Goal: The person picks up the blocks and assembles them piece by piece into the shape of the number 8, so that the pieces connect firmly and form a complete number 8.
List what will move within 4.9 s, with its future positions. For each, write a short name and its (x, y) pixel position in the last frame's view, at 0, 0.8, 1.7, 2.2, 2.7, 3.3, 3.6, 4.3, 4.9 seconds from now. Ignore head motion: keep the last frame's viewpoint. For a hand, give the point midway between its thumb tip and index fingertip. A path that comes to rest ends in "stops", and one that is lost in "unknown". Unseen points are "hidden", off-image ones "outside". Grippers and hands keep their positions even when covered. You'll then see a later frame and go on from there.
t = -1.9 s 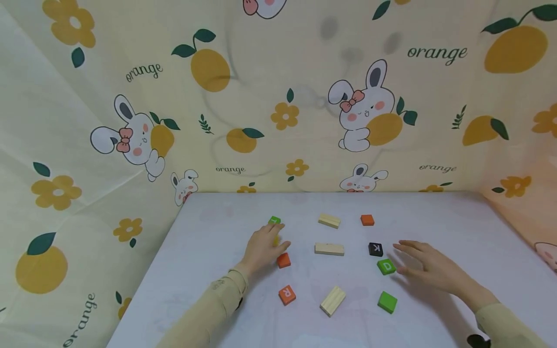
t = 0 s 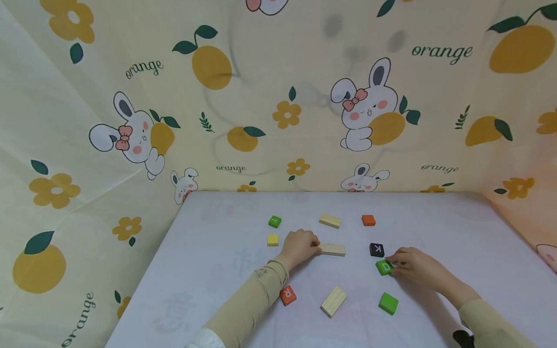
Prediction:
green block with letter D: (384, 267) (371, 264) (359, 262) (354, 261) stops
right hand: (393, 267) (380, 267) (369, 265) (364, 263) (361, 263) (361, 263) (360, 261) (380, 251) (388, 251)

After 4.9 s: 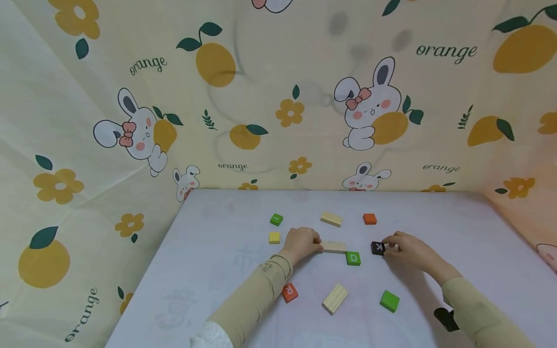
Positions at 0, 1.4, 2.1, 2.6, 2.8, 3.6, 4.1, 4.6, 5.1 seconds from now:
black block with letter K: (378, 247) (356, 240) (351, 240) (350, 241) (351, 241) (351, 241) (350, 243) (351, 243) (351, 237)
left hand: (327, 245) (327, 245) (326, 245) (328, 246) (327, 245) (305, 234) (283, 237) (279, 240) (285, 235)
right hand: (389, 250) (366, 241) (360, 241) (360, 242) (360, 242) (360, 243) (360, 245) (360, 244) (361, 238)

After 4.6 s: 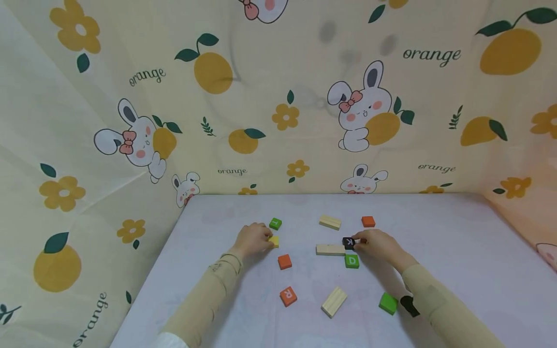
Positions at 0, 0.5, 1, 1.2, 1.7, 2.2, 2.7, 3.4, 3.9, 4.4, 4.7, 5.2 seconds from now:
yellow square block: (274, 242) (279, 237) (286, 236) (289, 235) (303, 235) (310, 236) stops
left hand: (278, 242) (284, 237) (291, 236) (294, 236) (307, 235) (315, 236) (316, 236) (316, 234) (307, 241) (296, 255) (293, 258) (290, 258)

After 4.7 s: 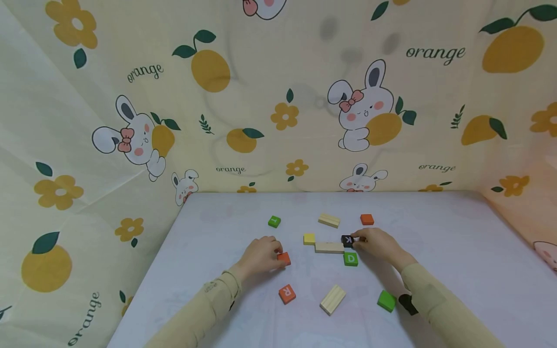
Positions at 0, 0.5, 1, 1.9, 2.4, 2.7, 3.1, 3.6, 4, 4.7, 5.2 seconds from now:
plain orange square block: (284, 259) (284, 259) (293, 259) (306, 257) stops
left hand: (289, 260) (286, 260) (295, 261) (308, 257) (309, 257) stops
right hand: (358, 242) (358, 241) (357, 242) (357, 243) (357, 243) (357, 243) (356, 242) (357, 242) (357, 241) (357, 241) (371, 259)

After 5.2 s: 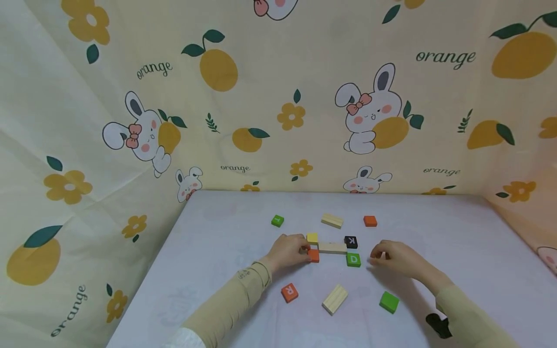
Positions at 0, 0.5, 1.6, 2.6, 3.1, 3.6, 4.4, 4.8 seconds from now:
plain green square block: (389, 302) (389, 302) (388, 300) (360, 280) (354, 275) stops
right hand: (374, 260) (390, 288) (395, 303) (370, 284) (364, 279) stops

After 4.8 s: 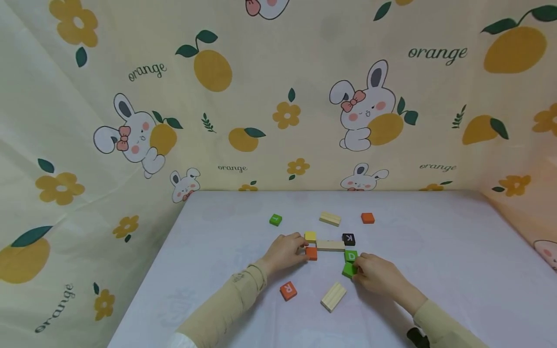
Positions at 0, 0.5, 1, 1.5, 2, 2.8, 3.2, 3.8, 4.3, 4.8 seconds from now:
orange block with letter R: (288, 291) (288, 291) (288, 291) (288, 290) (300, 285) (315, 268) stops
left hand: (313, 252) (303, 271) (291, 289) (290, 293) (301, 288) (316, 273) stops
right hand: (359, 274) (360, 274) (359, 275) (360, 276) (360, 276) (360, 276) (358, 275) (359, 274) (350, 281) (339, 298)

